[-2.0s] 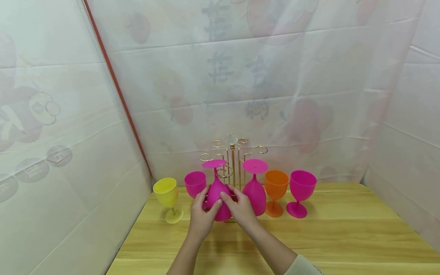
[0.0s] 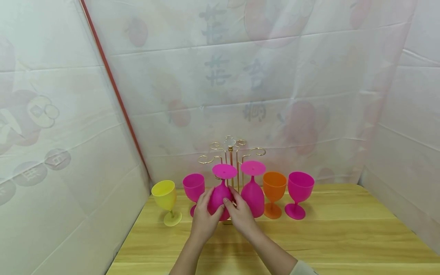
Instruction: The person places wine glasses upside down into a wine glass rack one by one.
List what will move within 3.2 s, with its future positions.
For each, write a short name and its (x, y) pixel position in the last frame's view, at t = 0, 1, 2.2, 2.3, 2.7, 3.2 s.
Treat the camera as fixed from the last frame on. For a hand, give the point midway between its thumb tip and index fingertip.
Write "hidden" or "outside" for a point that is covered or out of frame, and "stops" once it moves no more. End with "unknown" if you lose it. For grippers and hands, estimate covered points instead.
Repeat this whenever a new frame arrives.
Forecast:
left hand: (222, 199) (222, 200) (221, 201) (219, 200) (209, 188) (207, 172)
right hand: (229, 194) (227, 196) (229, 197) (232, 197) (253, 192) (258, 183)

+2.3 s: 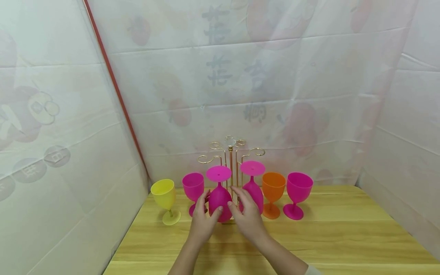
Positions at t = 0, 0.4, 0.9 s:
left hand: (218, 200) (208, 188) (206, 171)
right hand: (232, 197) (253, 192) (258, 183)

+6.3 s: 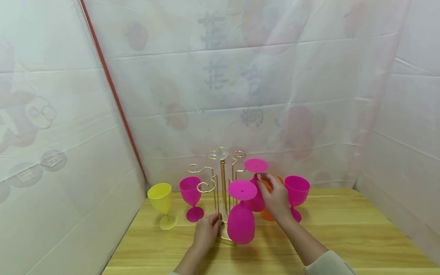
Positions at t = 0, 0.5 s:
right hand: (262, 180) (275, 183)

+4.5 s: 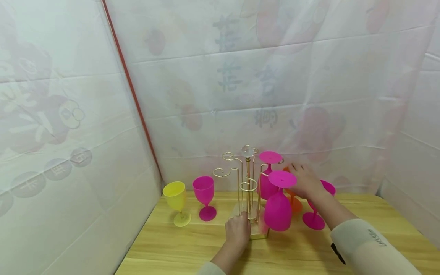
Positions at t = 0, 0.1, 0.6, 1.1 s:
orange plastic wine glass: (291, 191) (291, 190) (293, 176) hidden
right hand: (291, 178) (293, 177) (297, 169) unknown

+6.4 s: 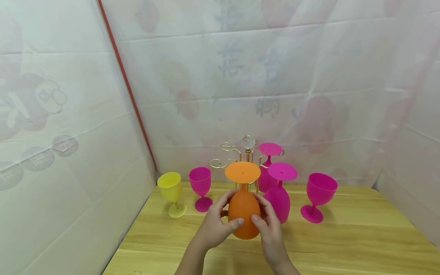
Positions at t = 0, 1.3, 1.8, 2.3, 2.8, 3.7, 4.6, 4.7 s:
orange plastic wine glass: (244, 207) (233, 204) (234, 201) (237, 201) (238, 201) (240, 202) stops
left hand: (245, 206) (236, 199) (237, 197) (240, 197) (241, 198) (244, 200) stops
right hand: (256, 205) (241, 208) (241, 206) (244, 206) stops

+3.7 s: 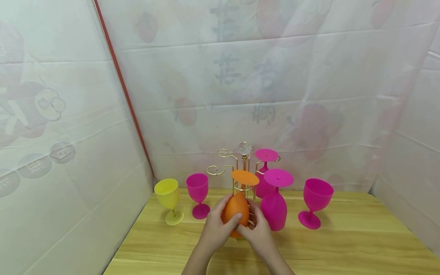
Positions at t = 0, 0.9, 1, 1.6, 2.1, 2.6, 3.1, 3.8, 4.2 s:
gold wire glass rack: (245, 189) (245, 189) (245, 189) (245, 189) (245, 189) (245, 189) (245, 189) (245, 189) (244, 170)
left hand: (241, 205) (242, 206) (242, 206) (241, 207) (240, 206) (240, 206) (237, 202) (232, 180) (239, 187)

